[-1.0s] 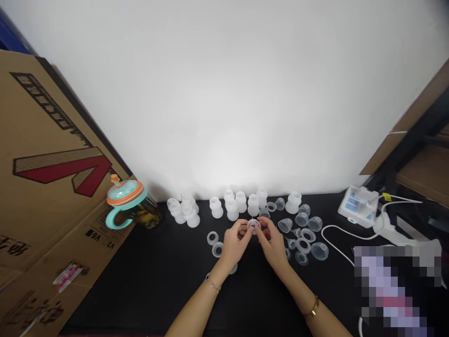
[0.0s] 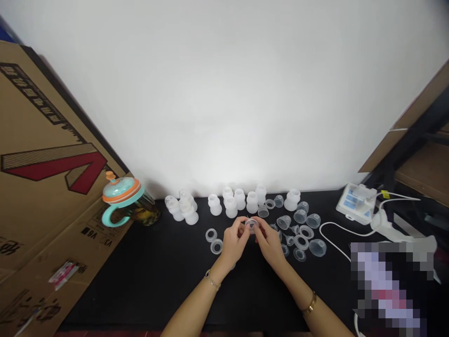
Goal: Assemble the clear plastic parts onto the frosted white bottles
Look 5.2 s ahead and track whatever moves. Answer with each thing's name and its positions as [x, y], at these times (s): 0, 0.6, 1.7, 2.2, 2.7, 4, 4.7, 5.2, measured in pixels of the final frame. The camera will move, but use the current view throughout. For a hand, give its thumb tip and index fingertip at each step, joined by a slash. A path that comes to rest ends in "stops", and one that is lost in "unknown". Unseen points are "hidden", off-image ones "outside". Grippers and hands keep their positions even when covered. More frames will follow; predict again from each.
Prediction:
right hand: [254, 225]/[249, 220] [253, 225]/[249, 222] [253, 226]/[249, 224] [253, 225]/[249, 224] [252, 226]/[249, 226] stops

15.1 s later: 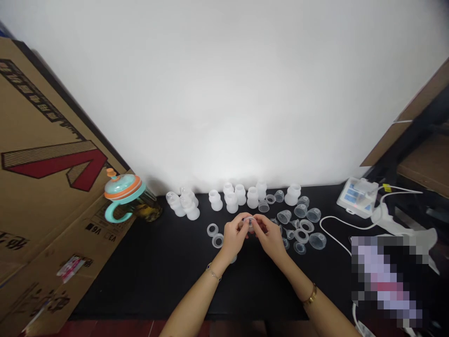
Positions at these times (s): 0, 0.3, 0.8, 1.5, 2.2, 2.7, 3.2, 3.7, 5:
right hand: [251, 221]/[249, 221] [252, 220]/[249, 220] [252, 220]/[249, 220] [252, 220]/[249, 217] [252, 220]/[250, 217] [252, 223]/[251, 211] [252, 221]/[249, 214] stops

